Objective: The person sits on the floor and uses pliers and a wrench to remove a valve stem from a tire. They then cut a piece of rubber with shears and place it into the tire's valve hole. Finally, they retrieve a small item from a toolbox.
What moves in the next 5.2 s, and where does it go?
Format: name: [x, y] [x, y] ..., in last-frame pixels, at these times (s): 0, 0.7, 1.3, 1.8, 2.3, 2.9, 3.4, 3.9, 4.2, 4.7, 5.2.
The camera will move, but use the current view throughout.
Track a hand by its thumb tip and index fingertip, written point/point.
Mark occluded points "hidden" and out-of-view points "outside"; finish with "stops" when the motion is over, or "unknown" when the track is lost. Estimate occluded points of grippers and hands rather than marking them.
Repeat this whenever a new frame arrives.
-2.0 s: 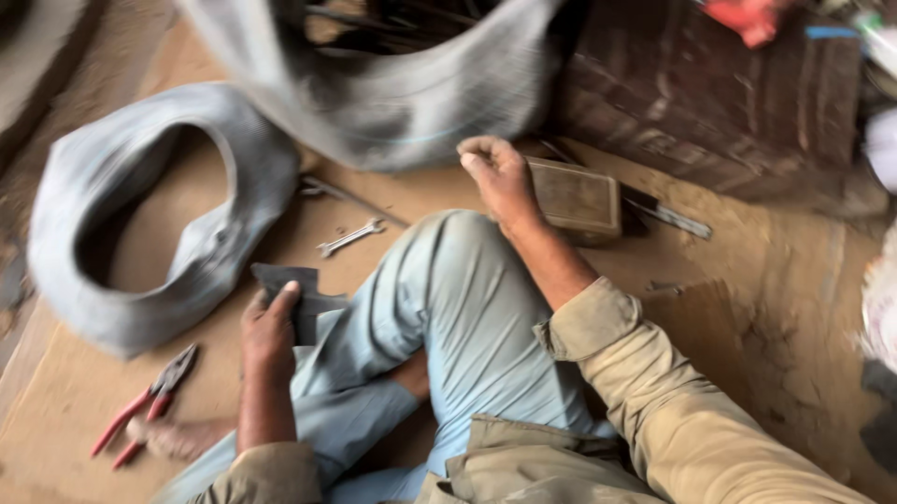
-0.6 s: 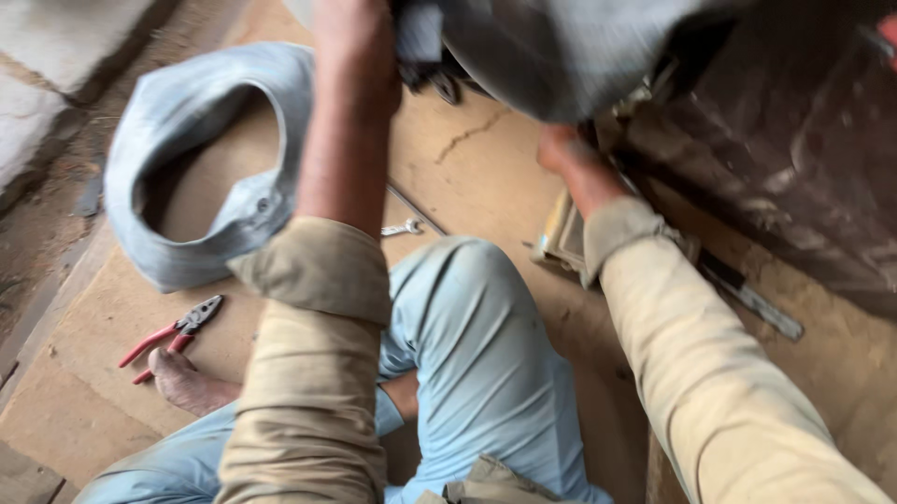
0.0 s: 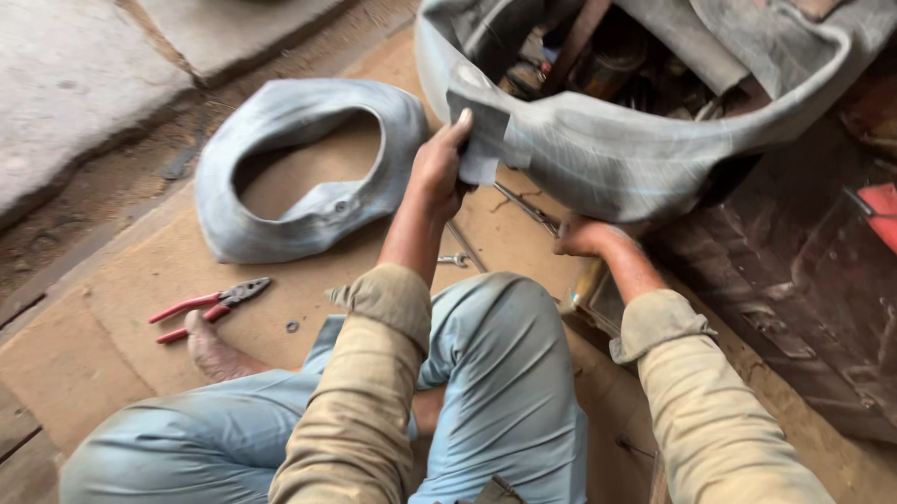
large grey inner tube with blue stripes: [617, 165] [545, 224] stops
large metal shears: [533, 210] [399, 268] [354, 333] [352, 343] [327, 372] [315, 311] [325, 320] [324, 323] [327, 323] [323, 327] [320, 326]
dark rubber patch piece: [479, 133] [240, 281] [248, 268] [247, 266] [263, 270] [303, 288] [306, 302] [306, 305] [304, 306] [308, 315] [296, 319]
notched dark rubber offcut: hidden hidden hidden hidden hidden hidden hidden hidden hidden [341, 281] [328, 294]
left hand: [465, 115]/[480, 135] [218, 277]/[240, 276] [230, 282]/[242, 275] [234, 287]/[240, 273] [239, 285]/[249, 278] [290, 296]/[296, 297] [292, 290]/[301, 299] [293, 294]/[301, 302] [290, 294]/[299, 302] [298, 297]/[304, 305] [290, 300]/[296, 307]
right hand: [557, 248]/[571, 243] [427, 288]/[414, 309] [350, 388]/[366, 388] [344, 417]/[352, 389] [347, 409]/[361, 425] [327, 339]/[336, 363] [328, 347]/[347, 366] [329, 349]/[349, 369] [329, 352]/[353, 367] [321, 361]/[342, 369] [319, 368]/[347, 373]

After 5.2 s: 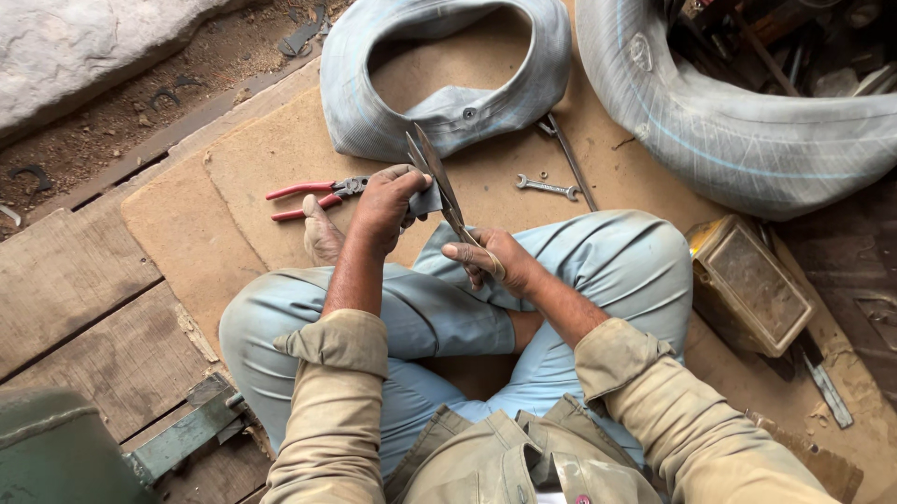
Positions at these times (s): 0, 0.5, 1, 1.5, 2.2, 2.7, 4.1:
large metal shears: [450, 210] [457, 209] [524, 153] [503, 154] [523, 146] [519, 147] [461, 183]
dark rubber patch piece: [426, 199] [430, 201] [422, 165] [455, 201] [475, 180] [472, 181] [443, 155]
notched dark rubber offcut: [460, 184] [447, 197] [434, 209] stops
left hand: [425, 178]/[428, 187] [427, 177]/[429, 187] [413, 168]/[413, 163] [439, 184]/[447, 189] [436, 344]/[436, 315] outside [435, 154]/[438, 165]
right hand: [447, 248]/[463, 261] [457, 240]/[465, 254] [493, 202]/[496, 200] [477, 202]/[477, 200] [494, 188]/[497, 183] [495, 184]/[498, 182] [461, 216]/[457, 231]

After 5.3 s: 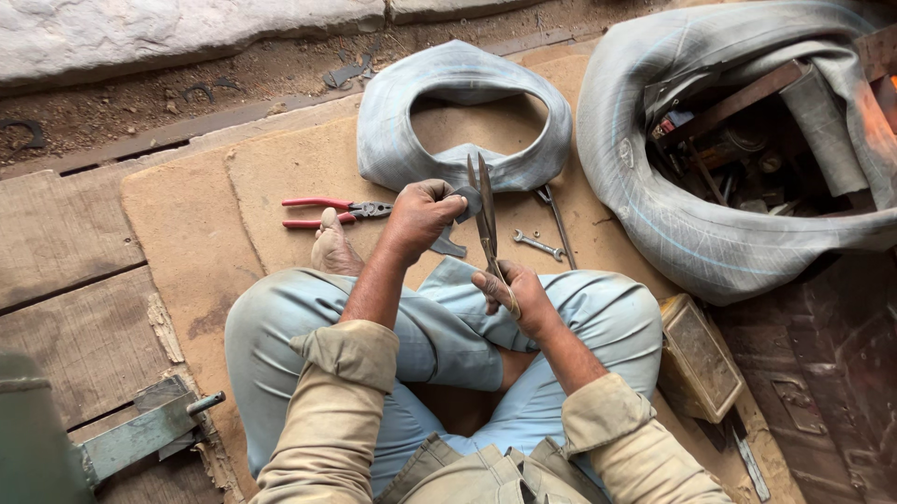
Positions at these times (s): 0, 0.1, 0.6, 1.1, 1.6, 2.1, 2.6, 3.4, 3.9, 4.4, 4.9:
large metal shears: [488, 238] [487, 236] [495, 240] [496, 238] [500, 240] [505, 244] [519, 233] [489, 229] [486, 230] [496, 238] [494, 241]
dark rubber patch piece: [467, 203] [470, 207] [470, 211] [473, 216] [472, 221] [473, 231] [472, 213] [472, 204] [474, 205] [476, 212] [477, 216]
left hand: [464, 200]/[459, 212] [468, 205]/[462, 215] [467, 209]/[461, 219] [469, 215]/[466, 223] [470, 221]/[472, 224] [470, 231]/[471, 233] [464, 215]/[461, 218] [473, 203]/[465, 205] [477, 205]/[469, 207] [477, 211]/[468, 212] [479, 217]/[470, 216]
right hand: [476, 275]/[483, 288] [479, 273]/[483, 285] [485, 282]/[503, 293] [488, 277]/[502, 286] [493, 286]/[510, 289] [504, 289]/[528, 293] [509, 278]/[521, 283] [487, 252]/[469, 269] [483, 253]/[470, 270] [485, 274]/[493, 287] [484, 274]/[487, 285]

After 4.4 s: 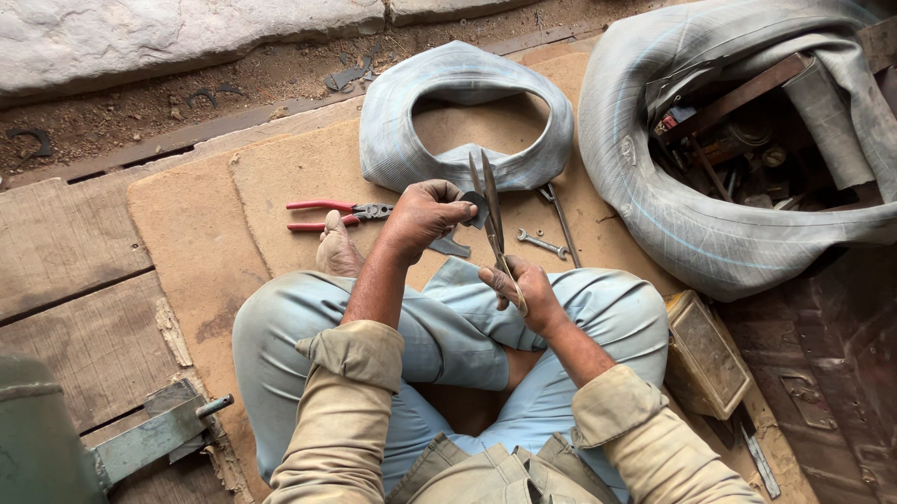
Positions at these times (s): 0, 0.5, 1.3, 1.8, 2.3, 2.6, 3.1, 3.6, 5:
large metal shears: [495, 235] [493, 238] [512, 239] [480, 241] [477, 231] [478, 229] [483, 232] [487, 237] [521, 188]
dark rubber patch piece: [474, 209] [475, 212] [462, 213] [459, 193] [466, 202] [467, 202] [462, 199] [463, 211] [484, 225]
left hand: [475, 208]/[466, 209] [477, 214]/[468, 213] [465, 212]/[457, 210] [464, 196]/[456, 197] [474, 201]/[464, 205] [476, 203]/[465, 205] [467, 200]/[460, 200] [467, 213]/[461, 211] [471, 225]/[478, 223]
right hand: [483, 271]/[492, 284] [483, 271]/[486, 282] [507, 280]/[535, 289] [479, 263]/[466, 282] [477, 252]/[460, 272] [476, 250]/[459, 270] [469, 265]/[475, 281] [476, 276]/[490, 289] [497, 225]/[490, 224]

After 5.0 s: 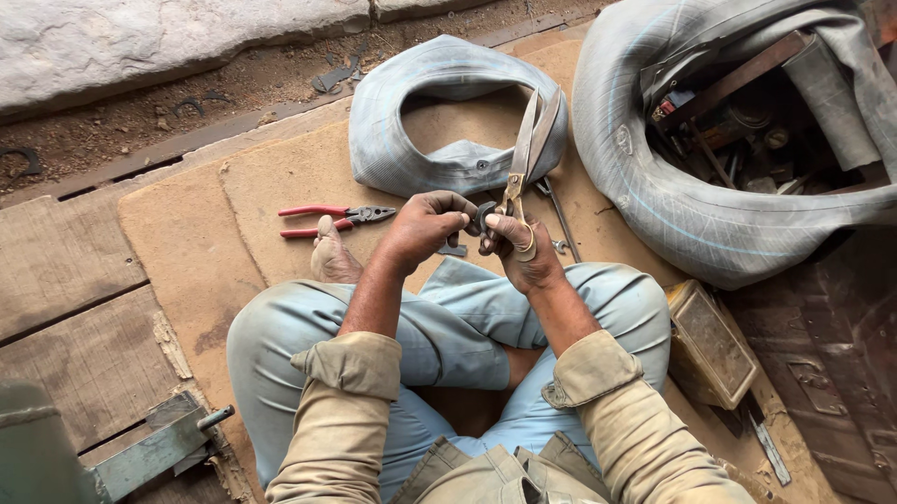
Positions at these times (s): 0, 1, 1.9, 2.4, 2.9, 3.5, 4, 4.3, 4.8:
large metal shears: [516, 179] [503, 182] [485, 200] [500, 176] [490, 170] [486, 220] stops
dark rubber patch piece: [481, 218] [477, 221] [465, 223] [472, 206] [467, 203] [444, 203] [440, 212] stops
left hand: [467, 219]/[475, 217] [467, 226]/[469, 219] [457, 218]/[461, 214] [461, 202]/[464, 204] [464, 198]/[469, 204] [444, 193]/[449, 200] [445, 203]/[450, 205] stops
right hand: [493, 219]/[487, 218] [484, 220]/[480, 224] [475, 219]/[473, 225] [479, 211]/[479, 216] [470, 210]/[472, 213] [458, 264]/[493, 246] [457, 272]/[498, 244] [458, 271]/[501, 251] [464, 266]/[504, 253]

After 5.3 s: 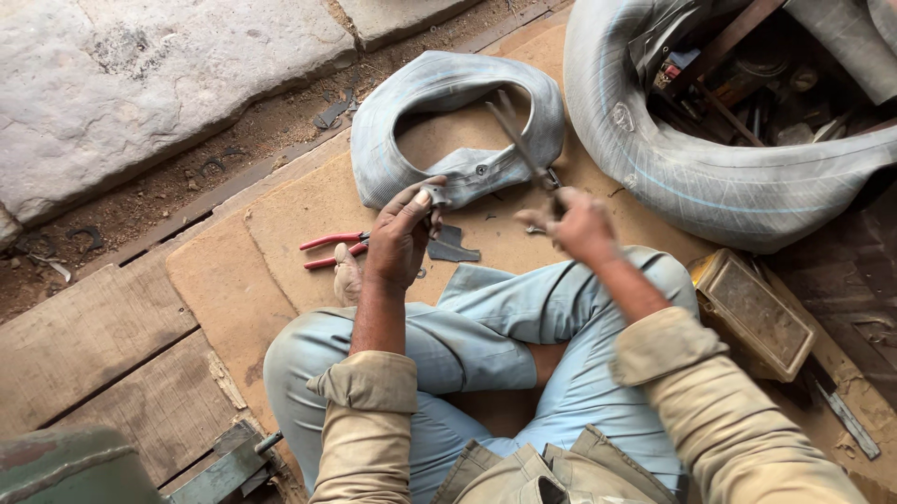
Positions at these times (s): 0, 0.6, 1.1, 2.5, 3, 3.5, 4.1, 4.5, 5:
large metal shears: [544, 176] [595, 208] [590, 216] stops
dark rubber patch piece: [433, 200] [435, 195] [423, 195] [440, 206] [442, 205] [433, 223] [448, 244] [447, 250] [453, 260]
left hand: [422, 195]/[441, 182] [419, 195]/[436, 184] [406, 192]/[430, 181] [429, 203]/[430, 199] [433, 206]/[433, 204] [435, 215]/[437, 209] [443, 230]/[442, 235] [439, 241]/[439, 250] [447, 246]/[433, 252]
right hand: [521, 223]/[559, 222] [619, 242]/[638, 229] [499, 215]/[498, 207] [453, 199]/[454, 195] [447, 202]/[455, 196] [468, 191]/[472, 213] [456, 235]/[453, 239] [453, 239]/[453, 245] [458, 242]/[464, 243]

